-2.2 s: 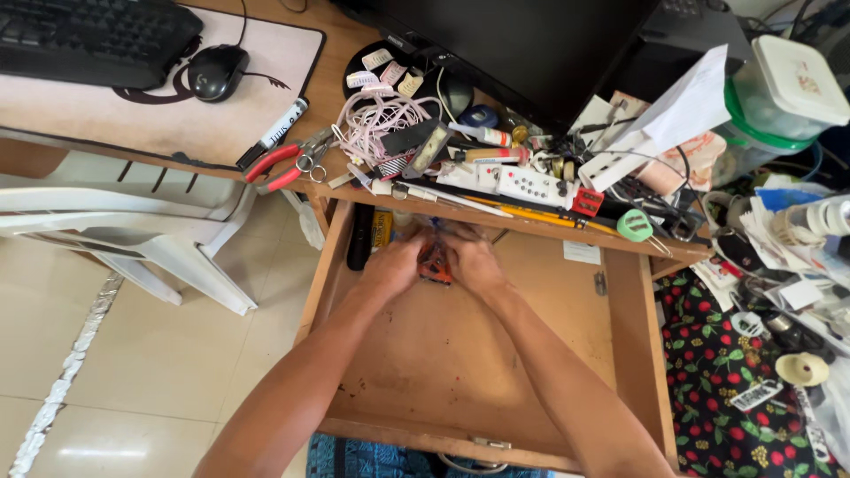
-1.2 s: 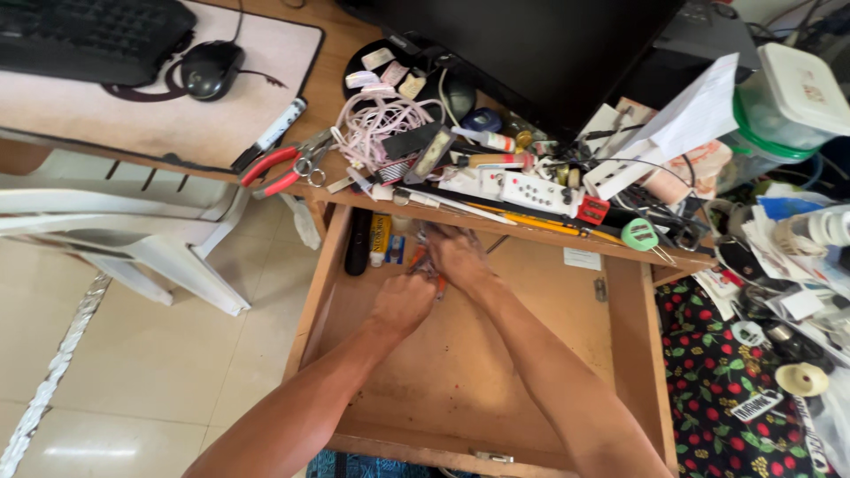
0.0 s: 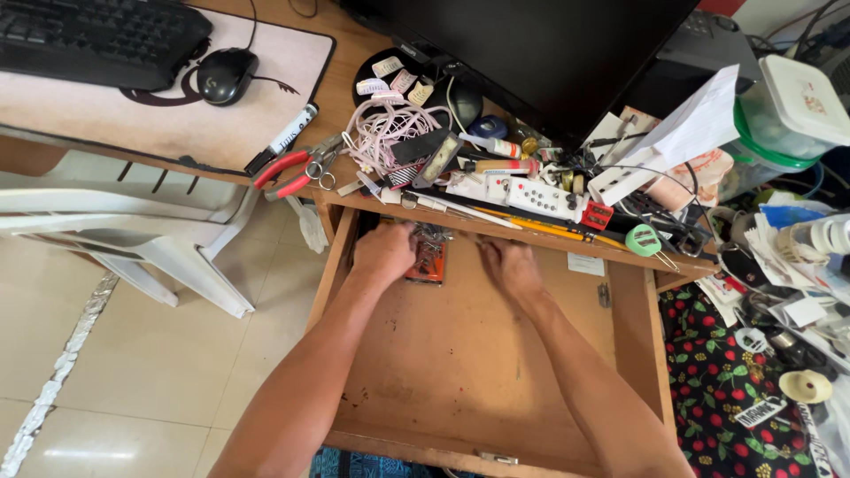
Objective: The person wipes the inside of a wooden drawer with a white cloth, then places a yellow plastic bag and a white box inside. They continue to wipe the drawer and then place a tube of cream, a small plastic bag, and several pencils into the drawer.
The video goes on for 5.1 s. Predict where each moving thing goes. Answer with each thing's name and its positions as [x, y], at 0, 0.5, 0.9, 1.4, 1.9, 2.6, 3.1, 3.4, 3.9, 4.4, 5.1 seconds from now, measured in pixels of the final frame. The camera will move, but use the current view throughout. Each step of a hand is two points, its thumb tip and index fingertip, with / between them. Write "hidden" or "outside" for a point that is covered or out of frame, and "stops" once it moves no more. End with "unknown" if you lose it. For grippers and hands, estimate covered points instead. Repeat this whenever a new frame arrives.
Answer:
white pencil: [475, 214] [475, 214] [475, 214] [475, 214] [475, 214] [502, 220] [461, 260] [485, 291] [464, 262] stops
yellow pencil: [546, 228] [546, 228] [546, 228] [546, 228] [546, 228] [550, 227] [548, 240] [526, 277] [477, 282] [462, 275] [462, 275]
short thin brownish pencil: [481, 243] [468, 269] [444, 268] [461, 271] stops
left hand: [410, 244]/[412, 234] [397, 239]/[398, 218] [396, 236]/[402, 215] [417, 263]/[420, 246] [486, 236]/[496, 220] [494, 231]/[508, 216] [479, 295]/[485, 280] [465, 323]/[477, 324] [427, 260]/[438, 252] [425, 254]/[423, 248] [471, 231]/[453, 214]
right hand: [485, 247]/[483, 238] [460, 251]/[465, 254] [453, 252]/[451, 244] [473, 277]/[473, 262] [540, 271]/[544, 247] [570, 244]/[577, 232] [567, 255]/[573, 248] [530, 299]/[531, 290] [476, 280]/[481, 278] [507, 267]/[505, 258] [602, 270]/[636, 241]

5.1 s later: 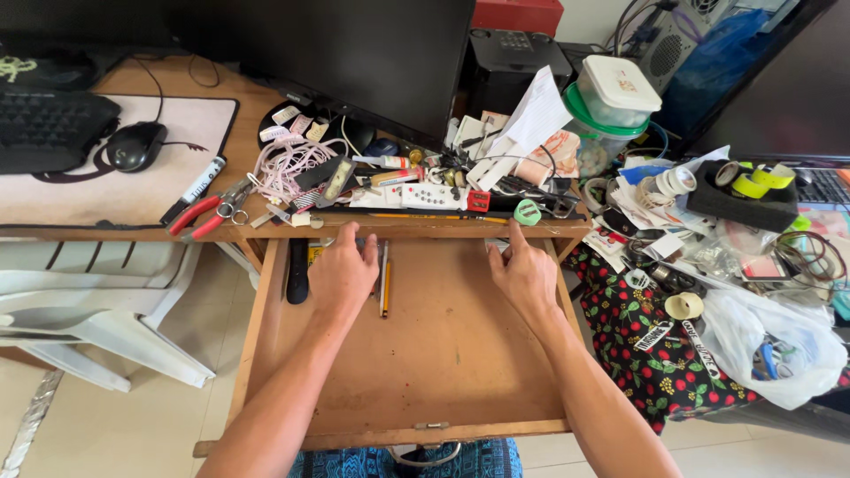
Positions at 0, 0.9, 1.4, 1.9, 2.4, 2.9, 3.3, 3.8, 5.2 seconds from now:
small orange and clear plastic packet: [354, 267] [354, 267] [354, 267] [354, 267] [354, 267] [354, 267] [354, 267] [354, 267] [337, 273]
long yellow pencil: [414, 216] [414, 216] [423, 218] [387, 258] [377, 306] [392, 281] [386, 284] [381, 277] hidden
left hand: [371, 237]/[355, 227] [369, 231]/[341, 214] [404, 237]/[384, 220] [386, 253]/[379, 251] [386, 297]/[379, 291] [378, 298]/[379, 288] [375, 319]/[379, 303] [375, 319]/[374, 308] [329, 277]/[332, 273]
right hand: [491, 248]/[513, 219] [472, 249]/[502, 220] [459, 238]/[471, 219] [419, 307]/[418, 304] [416, 318]/[418, 314] [401, 261]/[402, 260] [396, 282]/[399, 266] [392, 317]/[394, 273] [350, 303]/[352, 273]

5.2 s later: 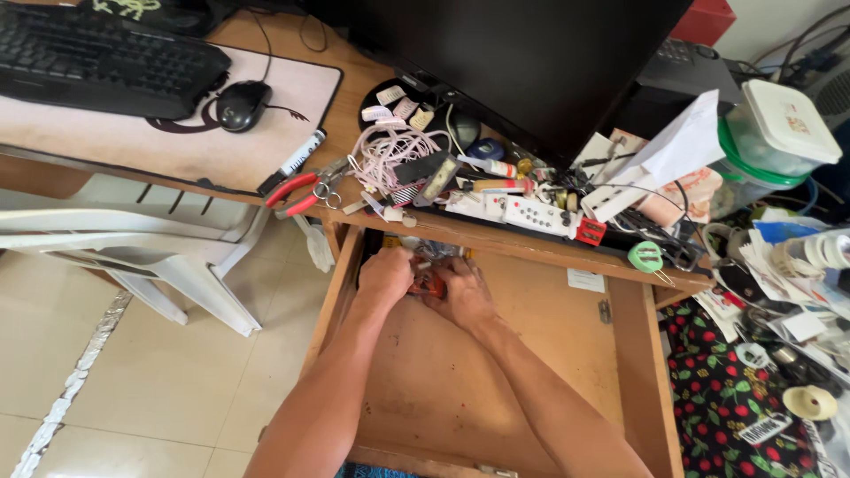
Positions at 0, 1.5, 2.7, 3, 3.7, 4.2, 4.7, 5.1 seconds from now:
red pencil sharpener: [590, 232] [590, 232] [590, 232] [590, 232] [607, 231] [441, 247] [391, 284] [355, 311]
round green pencil sharpener: [645, 258] [645, 258] [645, 258] [645, 258] [643, 249] [520, 295] [381, 311] [370, 310]
left hand: [407, 268]/[410, 264] [500, 258]/[493, 234] [621, 270]/[627, 242] [593, 247]/[596, 207] [610, 250]/[616, 229] [448, 254]/[441, 247] [361, 299]/[365, 295] [349, 277]/[354, 267]
right hand: [426, 300]/[432, 270] [484, 365]/[480, 332] [582, 317]/[584, 294] [661, 280]/[691, 245] [650, 270]/[654, 247] [534, 312]/[529, 291] [389, 319]/[386, 304] [380, 321]/[373, 297]

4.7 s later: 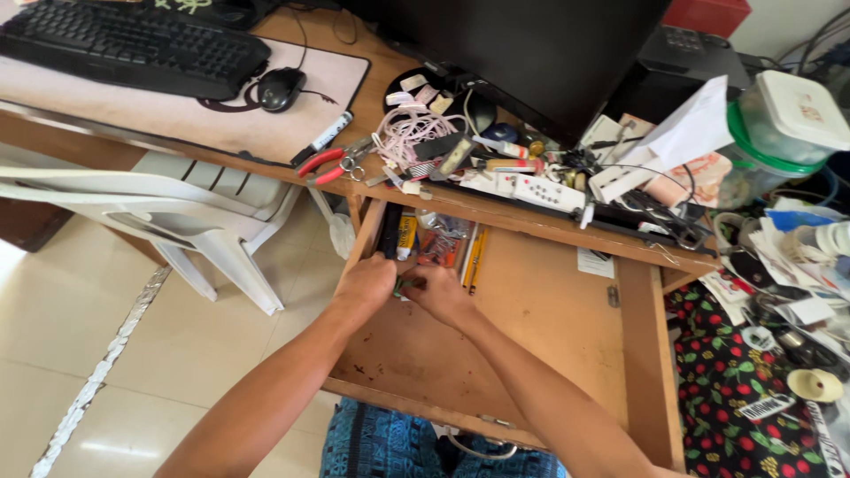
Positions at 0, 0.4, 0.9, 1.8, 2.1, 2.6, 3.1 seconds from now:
red pencil sharpener: [412, 258] [377, 281] stops
flat black rectangular piece: [437, 146] [437, 146] [437, 146] [454, 149] [444, 140] [518, 220] [535, 270]
left hand: [383, 274]/[387, 272] [373, 249]/[378, 241] [384, 297]/[387, 291] [442, 162]/[440, 154] [425, 140]/[432, 141] [498, 222]/[494, 220] [521, 280]/[520, 281]
right hand: [408, 293]/[406, 279] [400, 294]/[394, 273] [405, 288]/[401, 276] [442, 284]/[437, 267] [467, 259]/[466, 246] [502, 285]/[512, 258] [564, 315]/[602, 269]

